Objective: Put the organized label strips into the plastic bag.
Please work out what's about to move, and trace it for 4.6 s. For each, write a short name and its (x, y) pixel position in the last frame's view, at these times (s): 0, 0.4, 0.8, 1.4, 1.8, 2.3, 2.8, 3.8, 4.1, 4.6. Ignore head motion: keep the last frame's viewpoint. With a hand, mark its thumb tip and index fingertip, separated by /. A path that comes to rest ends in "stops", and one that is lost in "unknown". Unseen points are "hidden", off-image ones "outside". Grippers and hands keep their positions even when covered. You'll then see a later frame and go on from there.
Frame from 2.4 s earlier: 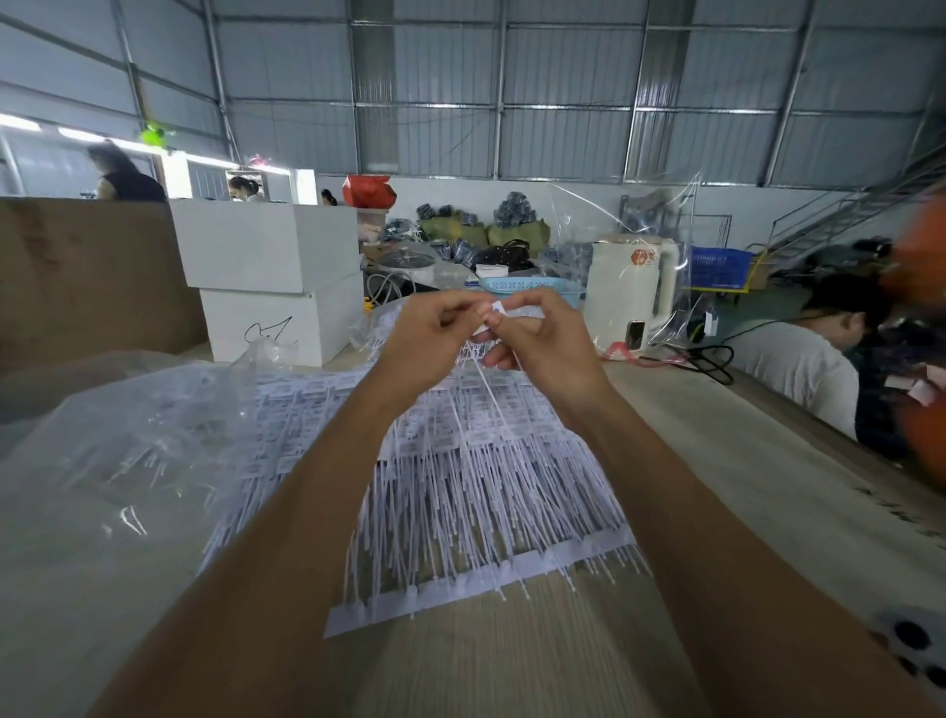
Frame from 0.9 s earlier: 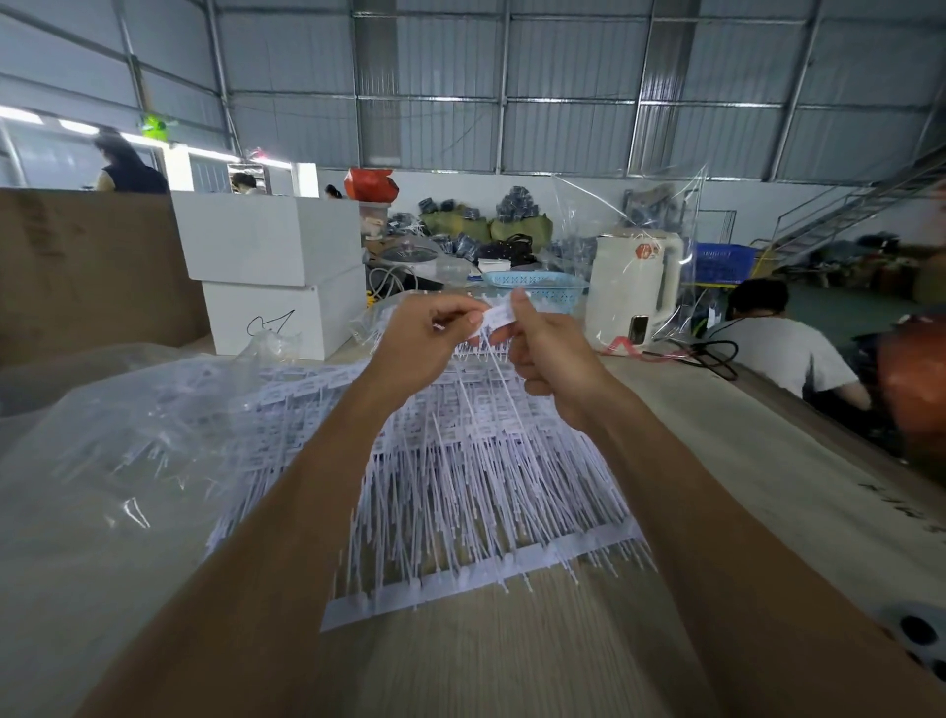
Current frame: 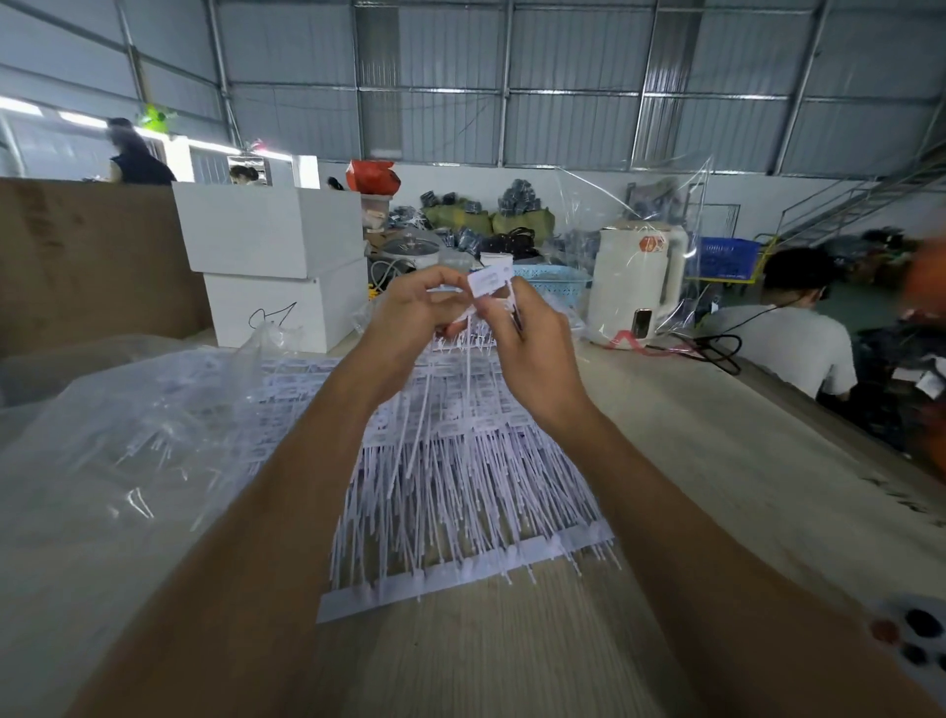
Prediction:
bunch of white label ties: (489, 286) (481, 311) (562, 269) (495, 304) (485, 313) (465, 305) (615, 276) (495, 306) (503, 306) (485, 295)
left hand: (469, 304)/(479, 296) (467, 312)/(486, 310) (463, 299)/(478, 298) (472, 312)/(477, 300) (459, 316)/(456, 334) (438, 315)/(445, 327) (448, 304)/(436, 333) (462, 335)/(477, 323) (474, 324)/(467, 314) (449, 300)/(438, 336)
right hand: (483, 299)/(484, 303) (489, 308)/(511, 317) (549, 273)/(545, 304) (478, 294)/(469, 339) (483, 298)/(481, 349) (455, 313)/(458, 311) (595, 275)/(583, 304) (469, 313)/(472, 357) (473, 314)/(477, 345) (463, 306)/(479, 343)

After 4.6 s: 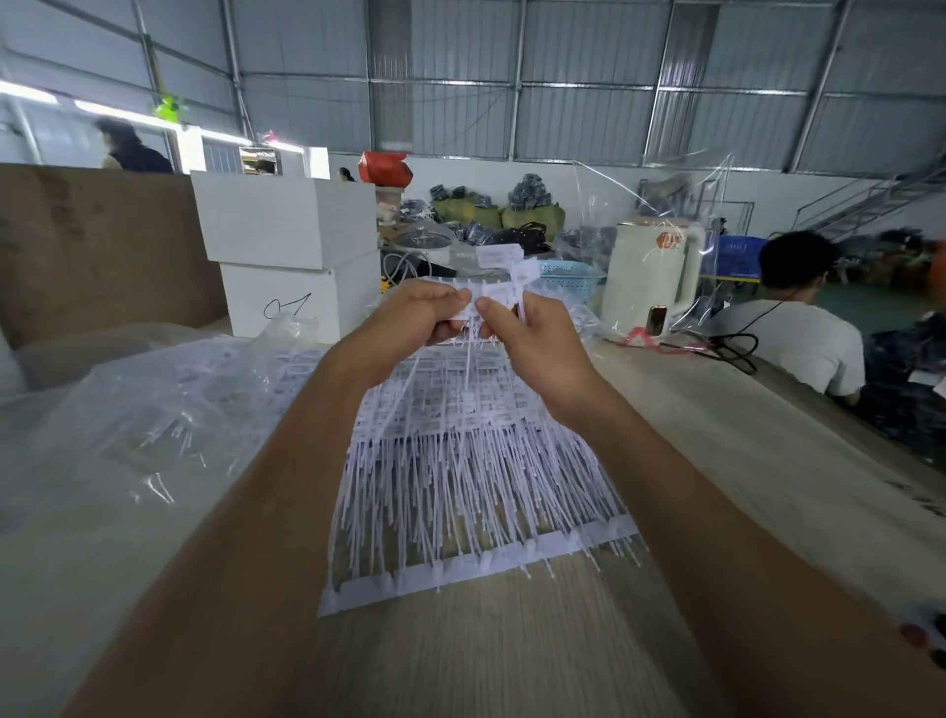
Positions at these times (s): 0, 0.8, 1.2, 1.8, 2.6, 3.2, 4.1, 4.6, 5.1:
bunch of white label ties: (504, 289) (650, 262) (587, 279) (523, 295) (493, 288) (615, 240) (584, 260) (507, 294) (516, 291)
left hand: (467, 293)/(456, 329) (471, 298)/(467, 326) (469, 334)/(487, 334) (476, 341)/(478, 321) (453, 306)/(448, 336) (465, 334)/(460, 354) (456, 302)/(429, 331) (484, 304)/(485, 323) (476, 297)/(468, 328)
right hand: (483, 299)/(497, 336) (620, 258)/(608, 290) (563, 268)/(557, 311) (491, 297)/(518, 341) (482, 308)/(486, 322) (593, 250)/(584, 254) (557, 277)/(530, 304) (473, 312)/(471, 349) (494, 305)/(494, 329)

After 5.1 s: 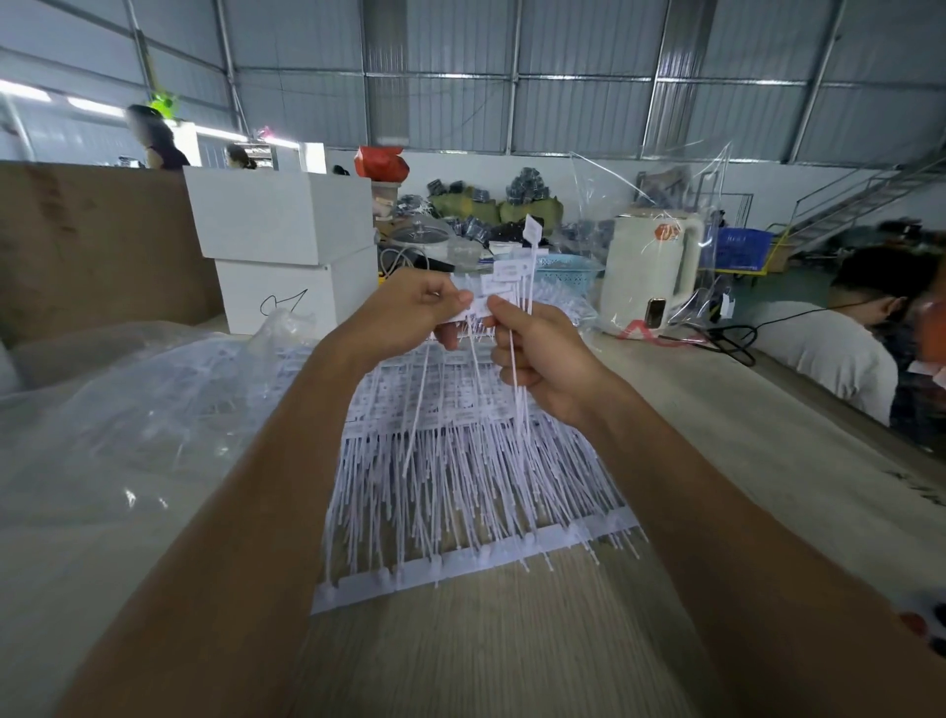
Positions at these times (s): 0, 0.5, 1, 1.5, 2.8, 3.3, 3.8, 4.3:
bunch of white label ties: (511, 283) (488, 270) (611, 226) (615, 243) (539, 275) (557, 257) (545, 258) (545, 255)
left hand: (471, 290)/(463, 321) (453, 293)/(438, 309) (474, 322)/(435, 336) (470, 306)/(450, 337) (472, 311)/(471, 327) (481, 278)/(468, 324) (466, 293)/(464, 308) (471, 291)/(453, 302)
right hand: (489, 297)/(490, 322) (475, 299)/(472, 312) (587, 245)/(572, 257) (591, 256)/(577, 290) (508, 309)/(502, 344) (511, 289)/(499, 317) (495, 290)/(489, 322) (502, 288)/(488, 306)

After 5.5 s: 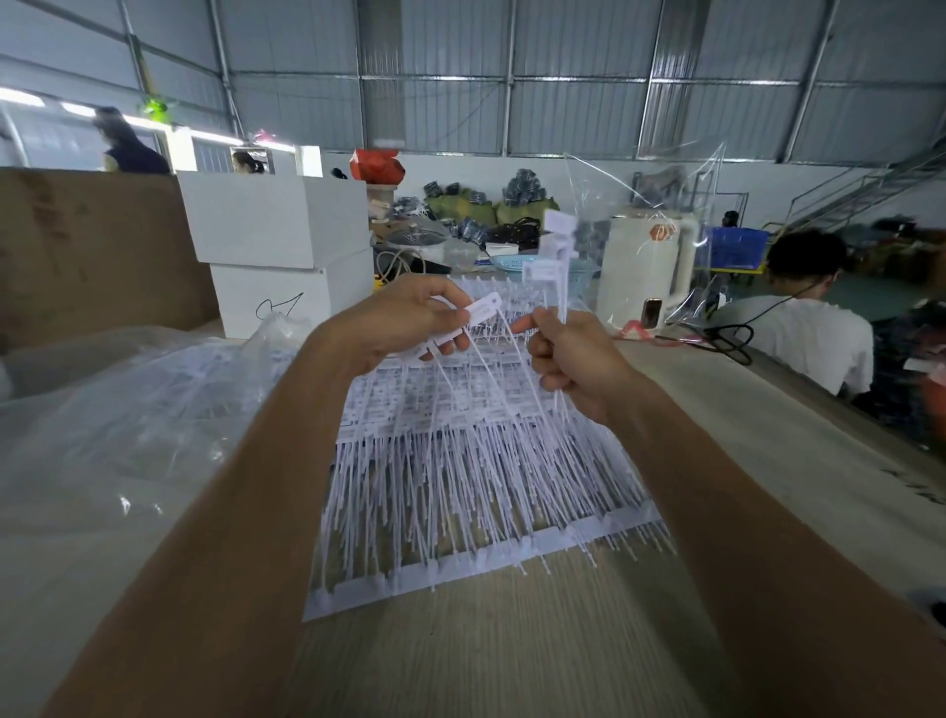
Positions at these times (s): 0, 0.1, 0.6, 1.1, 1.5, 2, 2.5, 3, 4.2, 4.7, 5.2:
bunch of white label ties: (554, 271) (541, 273) (514, 259) (541, 250) (512, 255) (495, 274) (650, 250) (610, 217) (582, 247) (549, 254) (542, 238)
left hand: (464, 316)/(470, 320) (466, 309)/(466, 319) (462, 294)/(464, 307) (467, 283)/(480, 284) (455, 300)/(478, 291) (464, 314)/(490, 303) (461, 310)/(476, 307) (472, 315)/(475, 324) (540, 324)/(541, 344) (481, 316)/(495, 301) (489, 287)/(494, 287)
right hand: (539, 311)/(517, 331) (533, 302)/(508, 331) (487, 304)/(473, 330) (491, 292)/(476, 314) (489, 299)/(476, 315) (491, 296)/(492, 321) (608, 274)/(586, 304) (578, 240)/(558, 285) (543, 274)/(523, 317) (520, 285)/(530, 322) (496, 297)/(506, 318)

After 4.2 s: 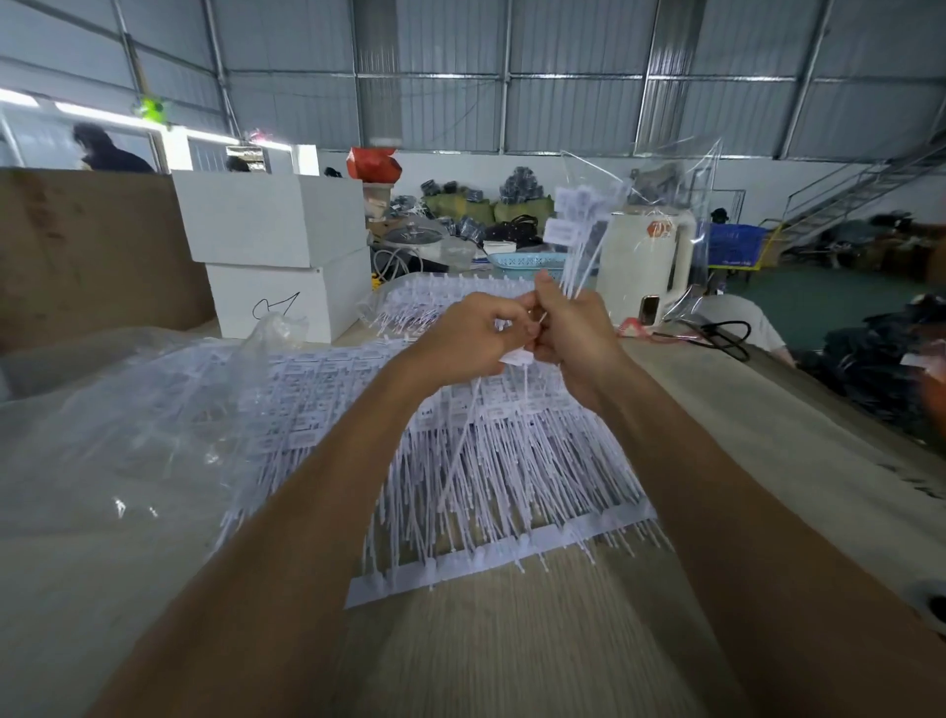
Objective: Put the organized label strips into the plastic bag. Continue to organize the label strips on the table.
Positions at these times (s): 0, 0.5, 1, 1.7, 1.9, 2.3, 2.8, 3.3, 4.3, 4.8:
bunch of white label ties: (578, 244) (545, 251) (537, 235) (475, 261) (547, 227) (580, 232) (600, 229) (590, 220) (495, 258) (523, 259)
left hand: (536, 322)/(537, 342) (477, 314)/(490, 298) (485, 285)/(489, 284) (456, 273)/(461, 289) (472, 280)/(485, 288) (508, 304)/(519, 284) (547, 315)/(538, 278) (507, 324)/(504, 282) (459, 277)/(474, 279) (510, 285)/(517, 307)
right hand: (539, 271)/(519, 315) (515, 283)/(526, 320) (492, 295)/(502, 316) (484, 297)/(487, 309) (544, 270)/(534, 290) (523, 267)/(513, 286) (545, 259)/(533, 275) (544, 254)/(528, 274) (515, 298)/(484, 323) (510, 292)/(485, 321)

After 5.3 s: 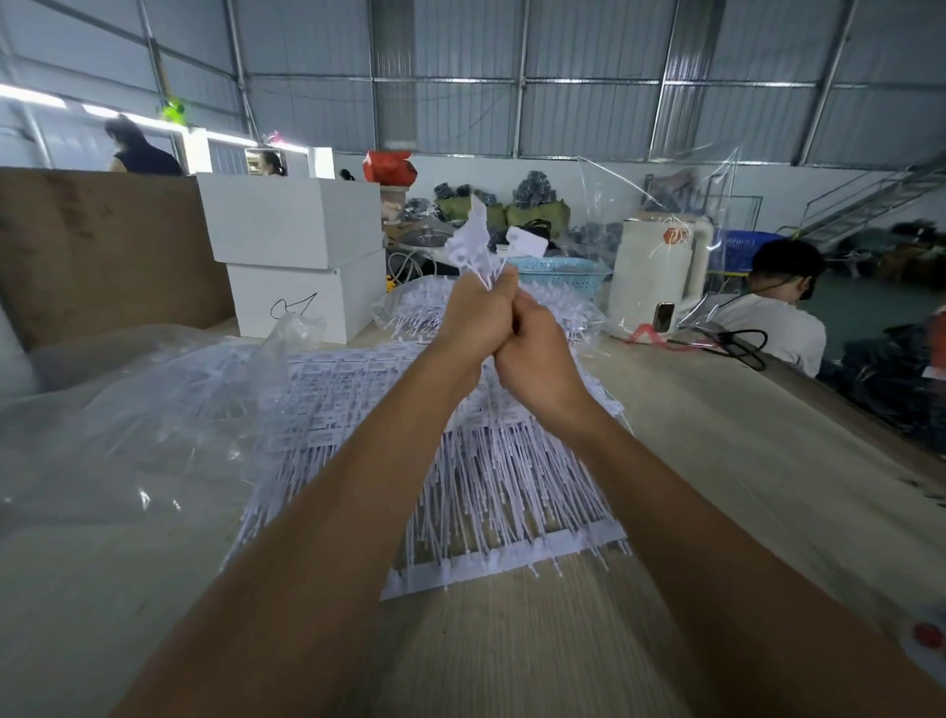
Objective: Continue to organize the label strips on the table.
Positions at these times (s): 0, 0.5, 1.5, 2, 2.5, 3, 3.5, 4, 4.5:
bunch of white label ties: (483, 258) (279, 247) (113, 388) (147, 410) (177, 430) (148, 412) hidden hidden hidden
clear plastic bag: (155, 422) (155, 422) (43, 406) (130, 386) (127, 406) (174, 415) stops
white label tie strip: hidden hidden hidden hidden hidden (492, 386) (500, 381) (508, 312) (489, 265)
left hand: (513, 266)/(508, 292) (307, 246)/(321, 292) (107, 417)/(78, 437) unknown
right hand: (501, 327)/(481, 308) (377, 374)/(383, 401) (201, 381)/(194, 390) (222, 375)/(225, 388) (250, 386)/(245, 381) (561, 379)/(563, 369) (587, 397)/(601, 412) (611, 326)/(608, 328) (605, 274)/(612, 259)

